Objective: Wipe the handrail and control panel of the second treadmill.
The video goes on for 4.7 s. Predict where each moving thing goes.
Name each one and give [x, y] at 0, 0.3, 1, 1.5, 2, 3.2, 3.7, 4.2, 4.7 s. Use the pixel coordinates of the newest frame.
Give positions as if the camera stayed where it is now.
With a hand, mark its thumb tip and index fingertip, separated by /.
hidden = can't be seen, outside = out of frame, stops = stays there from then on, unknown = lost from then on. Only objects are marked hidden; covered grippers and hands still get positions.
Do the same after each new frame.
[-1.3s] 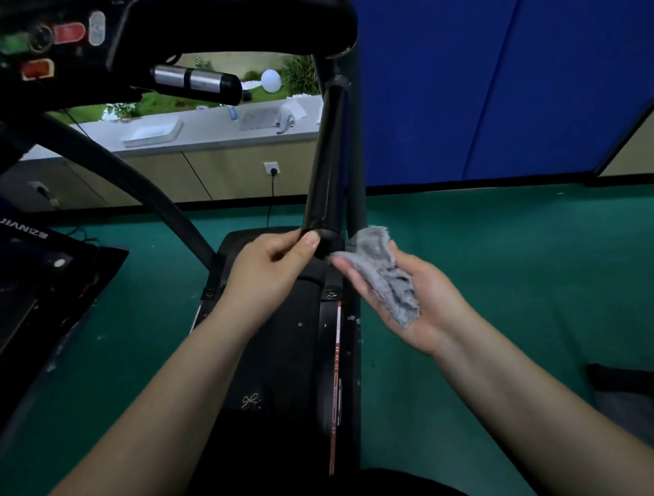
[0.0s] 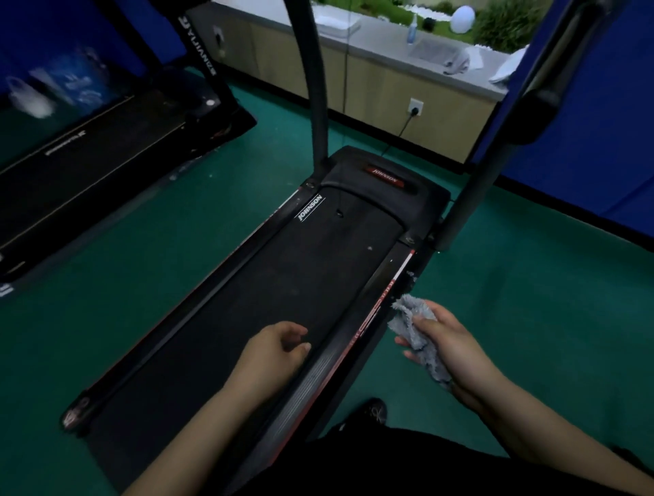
small grey rag: [417, 333] [367, 436] outside outside outside outside outside [56, 95] [145, 38]
left hand: [309, 346]/[309, 332] [233, 478]/[233, 463] outside unknown
right hand: [412, 316]/[405, 301] [358, 414]/[350, 398] outside outside outside outside outside [59, 97]/[60, 85] [148, 38]/[150, 29]

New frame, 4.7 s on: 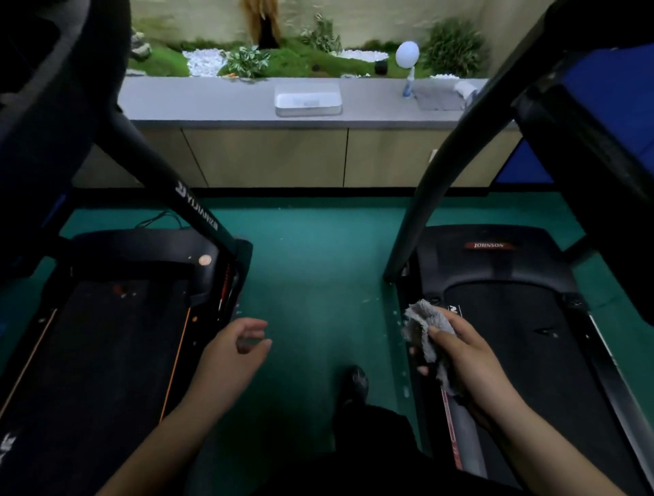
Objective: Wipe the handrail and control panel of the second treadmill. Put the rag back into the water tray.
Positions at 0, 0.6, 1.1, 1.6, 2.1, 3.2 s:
small grey rag: [428, 334] [380, 160] [338, 91] [334, 60] [319, 38] [300, 90]
left hand: [268, 343]/[267, 327] [273, 170]/[272, 161] [258, 104]/[258, 96] [272, 77]/[272, 70] [270, 54]/[271, 49] [279, 95]/[276, 99]
right hand: [429, 329]/[421, 310] [379, 157]/[375, 147] [338, 90]/[335, 83] [333, 60]/[331, 54] [318, 38]/[316, 32] [297, 91]/[304, 93]

